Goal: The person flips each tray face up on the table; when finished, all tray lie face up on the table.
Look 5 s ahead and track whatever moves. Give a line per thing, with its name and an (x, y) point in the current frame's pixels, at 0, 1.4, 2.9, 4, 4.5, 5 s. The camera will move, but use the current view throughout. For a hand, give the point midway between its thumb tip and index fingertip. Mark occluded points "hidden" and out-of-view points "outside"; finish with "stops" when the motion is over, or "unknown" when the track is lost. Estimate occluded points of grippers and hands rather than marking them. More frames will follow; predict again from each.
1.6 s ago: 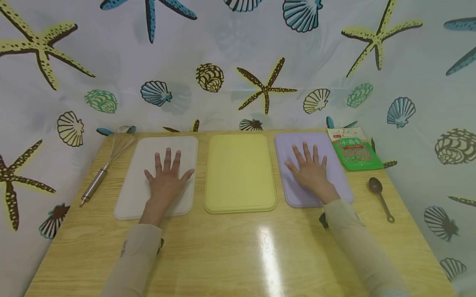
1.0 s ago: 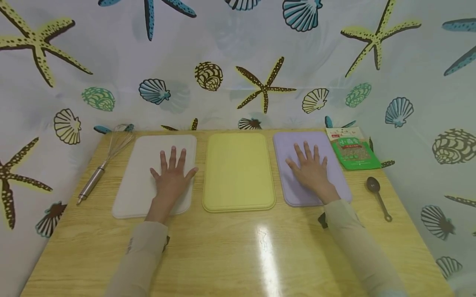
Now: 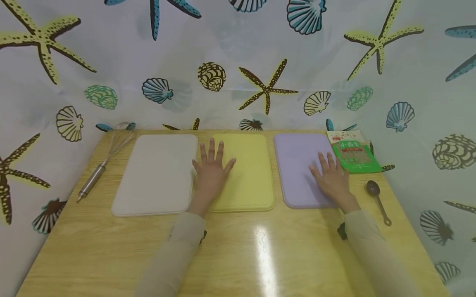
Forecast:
left hand: (218, 151) (276, 160) (274, 165) stops

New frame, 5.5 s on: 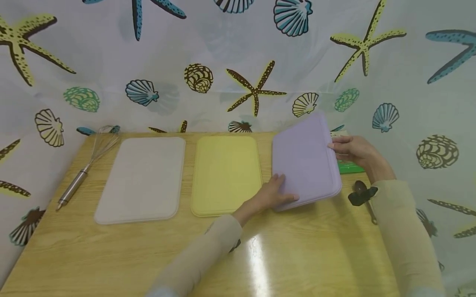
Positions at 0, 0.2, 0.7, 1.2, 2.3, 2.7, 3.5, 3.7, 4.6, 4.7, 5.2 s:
purple tray: (306, 162) (306, 160) (302, 156) (299, 154) (286, 144) (283, 145) (277, 151) (275, 153) (273, 166) stops
left hand: (272, 181) (273, 187) (271, 190) (271, 190) (276, 168) (275, 163) (267, 168) (265, 170) (246, 177) (245, 176) (241, 172)
right hand: (306, 145) (306, 143) (299, 137) (291, 133) (270, 130) (266, 131) (256, 136) (254, 137) (276, 175) (276, 178) (282, 184)

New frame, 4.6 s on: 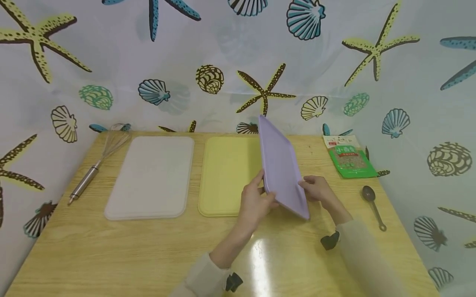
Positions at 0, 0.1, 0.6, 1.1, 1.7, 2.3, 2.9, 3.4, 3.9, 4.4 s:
purple tray: (281, 167) (281, 168) (283, 169) (288, 176) (301, 175) (309, 173) stops
left hand: (254, 178) (253, 177) (250, 173) (248, 179) (254, 182) (264, 186) (263, 186) (263, 188) (264, 188) (252, 173)
right hand: (283, 177) (283, 180) (289, 186) (299, 186) (311, 181) (319, 179) (319, 176) (318, 178) (321, 178) (308, 170)

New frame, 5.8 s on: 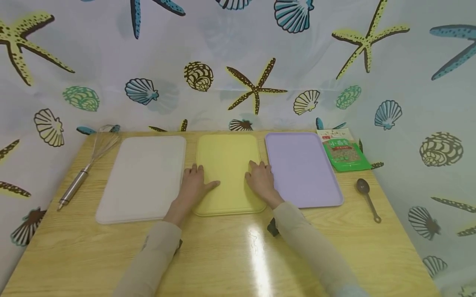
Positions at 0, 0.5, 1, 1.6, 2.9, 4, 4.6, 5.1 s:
yellow tray: (229, 173) (228, 173) (229, 171) (229, 168) (230, 164) (235, 160) (232, 159) (223, 160)
left hand: (200, 171) (200, 172) (199, 171) (199, 174) (202, 198) (215, 198) (215, 191) (210, 178)
right hand: (235, 166) (238, 163) (245, 157) (243, 149) (240, 140) (233, 130) (222, 130) (212, 132)

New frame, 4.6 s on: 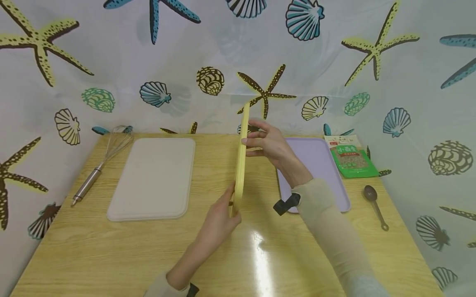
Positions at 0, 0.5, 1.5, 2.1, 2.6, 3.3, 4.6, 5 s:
yellow tray: (241, 161) (233, 162) (228, 165) (225, 166) (224, 169) (230, 172) (237, 176) (236, 175)
left hand: (224, 192) (219, 179) (206, 173) (194, 174) (187, 174) (186, 176) (193, 179) (192, 179)
right hand: (232, 132) (222, 135) (228, 147) (237, 176) (238, 179) (247, 176) (254, 172) (253, 171)

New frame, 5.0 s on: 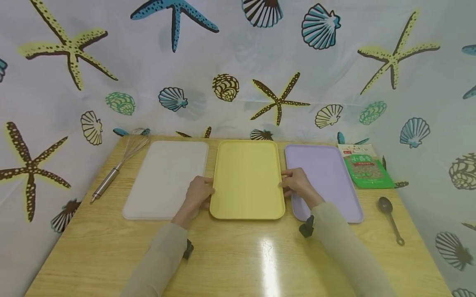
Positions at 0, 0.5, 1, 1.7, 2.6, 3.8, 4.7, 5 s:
left hand: (204, 182) (202, 181) (202, 181) (176, 174) (143, 179) (143, 181) (141, 180) (142, 186)
right hand: (264, 176) (264, 176) (264, 178) (250, 174) (191, 178) (189, 183) (189, 173) (189, 171)

